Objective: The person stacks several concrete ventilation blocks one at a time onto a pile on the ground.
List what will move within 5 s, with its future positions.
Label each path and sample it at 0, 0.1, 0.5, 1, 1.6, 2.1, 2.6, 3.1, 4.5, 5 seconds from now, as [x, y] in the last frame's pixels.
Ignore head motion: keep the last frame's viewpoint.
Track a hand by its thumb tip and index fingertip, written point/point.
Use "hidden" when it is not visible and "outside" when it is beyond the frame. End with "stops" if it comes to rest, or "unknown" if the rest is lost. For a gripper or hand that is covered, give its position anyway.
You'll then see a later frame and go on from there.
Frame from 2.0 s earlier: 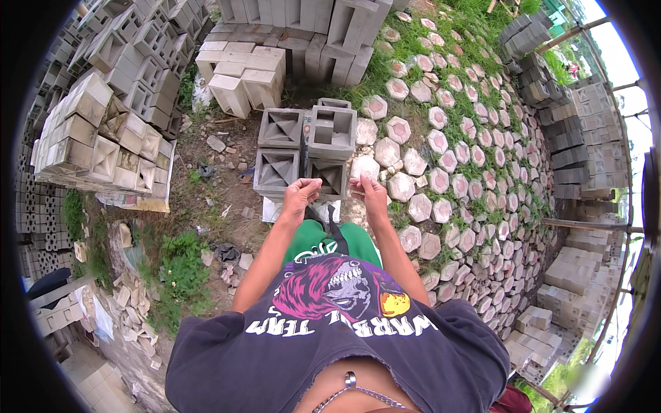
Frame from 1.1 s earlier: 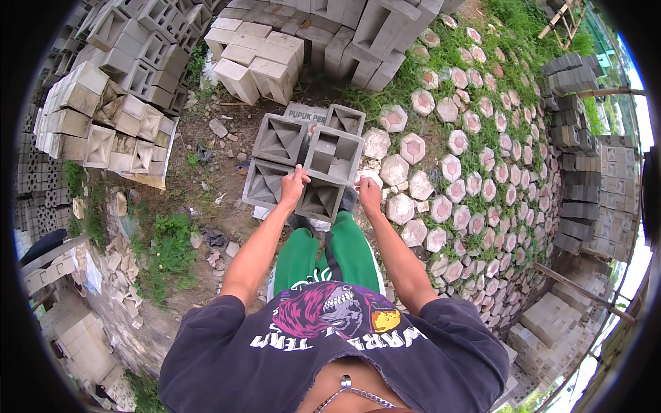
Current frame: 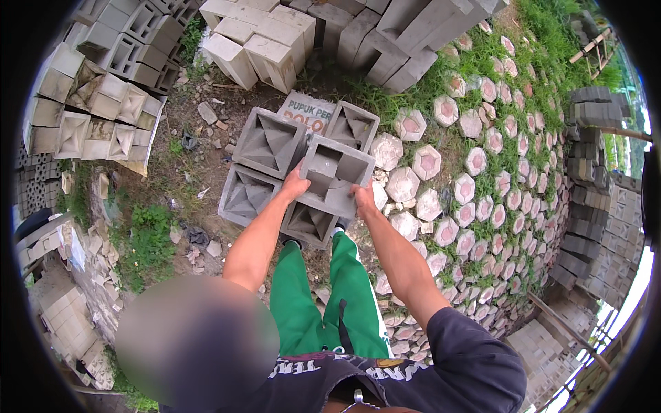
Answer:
grey concrete block with stepped square pattern: [336, 177] [331, 181] [343, 249] [347, 256] [279, 343] [260, 372] [230, 382] [213, 392] outside outside
left hand: [306, 184]/[307, 159] [307, 191]/[306, 168] [319, 258]/[318, 241] [325, 271]/[318, 251] [285, 346]/[271, 334] [258, 375]/[254, 363] [237, 390]/[236, 374] [233, 395]/[229, 383] outside outside
right hand: [351, 190]/[358, 173] [353, 193]/[359, 175] [363, 255]/[367, 236] [375, 259]/[377, 231] [302, 336]/[289, 298] [266, 354]/[247, 327] [194, 347]/[214, 336] [180, 371]/[197, 367] outside outside

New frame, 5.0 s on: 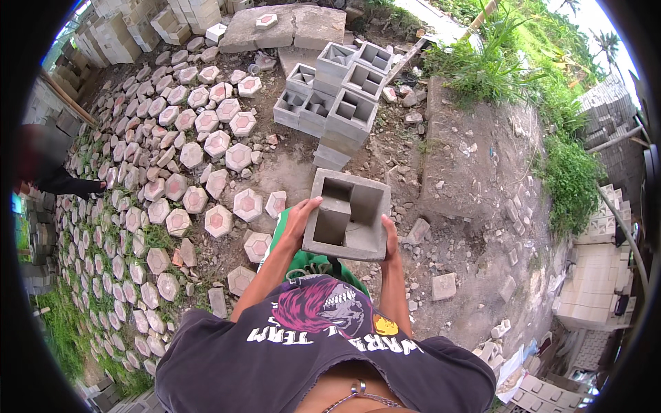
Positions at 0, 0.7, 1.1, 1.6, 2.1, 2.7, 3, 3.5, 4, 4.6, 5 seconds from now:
grey concrete block with stepped square pattern: [348, 216] [305, 105] [288, 74] [306, 70] [301, 90] [313, 103] [315, 104] [314, 101] [314, 104] [320, 104] [322, 98]
left hand: [317, 200]/[324, 204] [280, 99]/[285, 108] [274, 68]/[275, 77] [294, 66]/[291, 76] [291, 92]/[287, 99] [304, 100]/[302, 104] [307, 101]/[304, 104] [305, 96]/[302, 103] [299, 97]/[305, 106] [307, 96]/[313, 105] [307, 97]/[303, 108]
right hand: [385, 217]/[368, 212] [332, 109]/[321, 116] [312, 82]/[309, 93] [323, 74]/[324, 86] [311, 97]/[315, 107] [322, 113]/[329, 119] [325, 112]/[332, 119] [322, 116]/[330, 126] [314, 113]/[310, 119] [322, 114]/[316, 120] [315, 108]/[310, 118]

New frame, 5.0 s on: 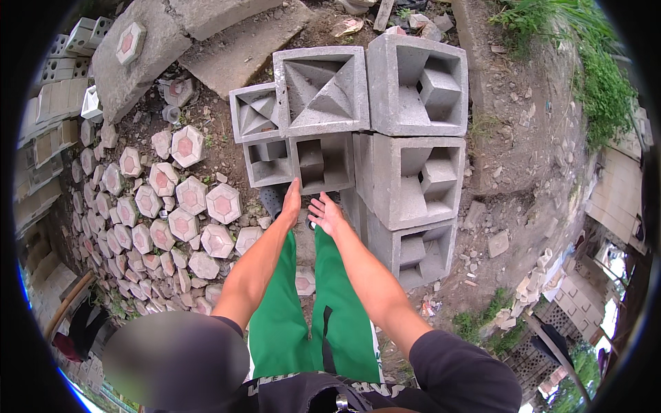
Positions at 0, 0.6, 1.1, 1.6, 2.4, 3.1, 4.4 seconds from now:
left hand: [297, 177]/[299, 181] [340, 242]/[339, 250] [395, 276]/[366, 287] [400, 327]/[368, 333] [427, 355]/[413, 354] [443, 380]/[433, 374] [403, 408]/[400, 409]
right hand: [324, 191]/[321, 195] [366, 243]/[356, 230] [409, 307]/[393, 308] [391, 355]/[375, 353] [389, 380]/[384, 380] [415, 387]/[412, 381] [392, 408]/[390, 407]

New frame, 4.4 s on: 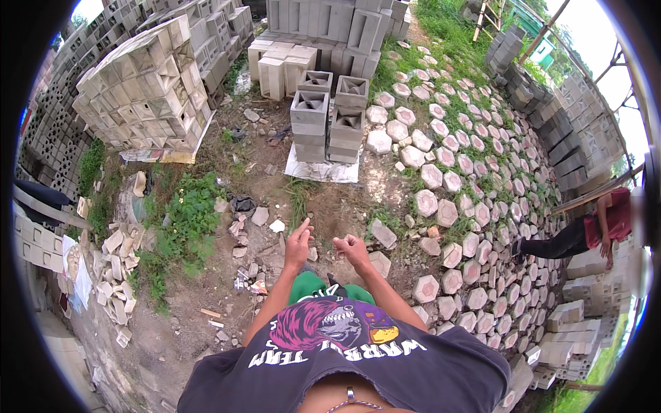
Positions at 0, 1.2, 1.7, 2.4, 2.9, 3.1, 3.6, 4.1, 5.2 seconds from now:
grey concrete block with diagonal triangle pattern: [310, 107] [310, 107] [310, 107] [306, 115] [308, 114] [309, 115] [309, 123] [310, 120] [309, 132]
left hand: [308, 233]/[310, 222] [311, 137]/[302, 146] [295, 103]/[300, 111] [297, 116]/[290, 119] [298, 113]/[294, 119] [298, 114]/[294, 118] [297, 123]/[289, 127] [297, 114]/[292, 129] [289, 130]/[292, 146]
right hand: [336, 241]/[344, 248] [337, 127]/[338, 138] [329, 108]/[328, 115] [317, 114]/[328, 118] [318, 116]/[327, 117] [319, 119]/[327, 119] [320, 128]/[326, 127] [320, 117]/[326, 123] [320, 125]/[326, 133]

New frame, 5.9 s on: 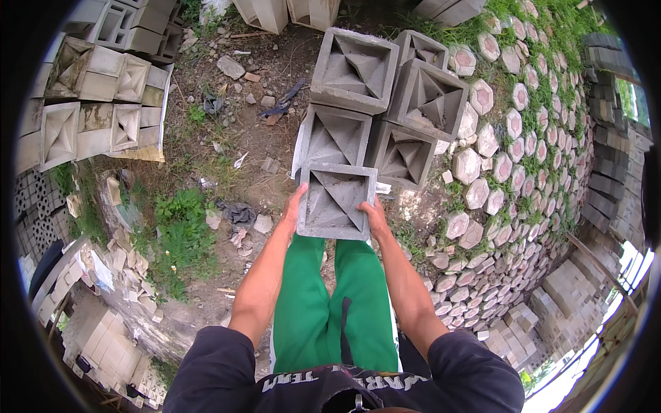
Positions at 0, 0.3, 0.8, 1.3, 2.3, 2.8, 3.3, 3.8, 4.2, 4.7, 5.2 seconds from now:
grey concrete block with diagonal triangle pattern: [337, 201] [341, 246] [334, 279] [281, 323] [285, 388] [326, 389] [346, 390] [346, 394] [351, 397] [371, 401] [384, 400]
left hand: [304, 184]/[317, 189] [300, 239]/[316, 231] [270, 303]/[298, 265] [242, 344]/[249, 315] [309, 403]/[302, 389] [350, 399]/[341, 388] [367, 400]/[360, 388] [363, 401]/[357, 393] [367, 402]/[362, 396] [385, 403]/[380, 397] [397, 400]/[392, 395]
right hand: [359, 206]/[364, 189] [372, 241]/[377, 217] [380, 268]/[377, 215] [295, 333]/[284, 279] [260, 386]/[259, 372] [304, 392]/[307, 384] [327, 393]/[330, 384] [331, 396]/[333, 388] [338, 400]/[340, 391] [360, 407]/[358, 398] [377, 407]/[370, 399]

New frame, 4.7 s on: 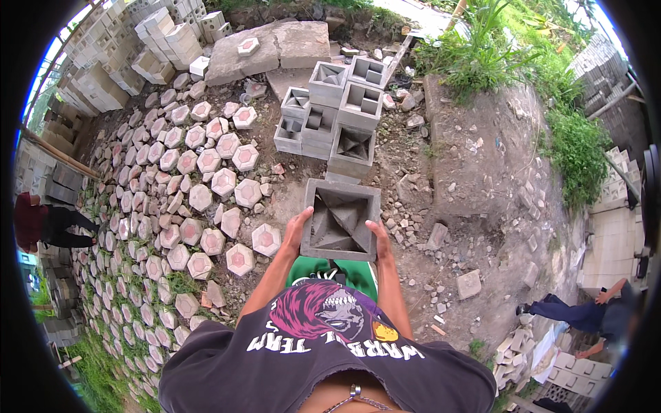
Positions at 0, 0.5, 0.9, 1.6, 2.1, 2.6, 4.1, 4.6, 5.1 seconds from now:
grey concrete block with diagonal triangle pattern: [341, 220] [323, 169] [313, 133] [306, 108] [297, 120] [309, 128] [310, 126] [317, 127] [319, 126]
left hand: [310, 210]/[321, 215] [294, 159]/[303, 167] [288, 124]/[294, 134] [292, 98]/[283, 115] [284, 113]/[276, 121] [297, 122]/[290, 126] [301, 107]/[307, 115] [308, 106]/[316, 114] [308, 105]/[316, 115]
right hand: [370, 222]/[369, 214] [344, 168]/[355, 166] [334, 138]/[339, 135] [324, 111]/[333, 109] [311, 124]/[322, 122] [321, 134]/[329, 134] [313, 133]/[313, 138] [321, 137]/[321, 141] [322, 134]/[321, 136]

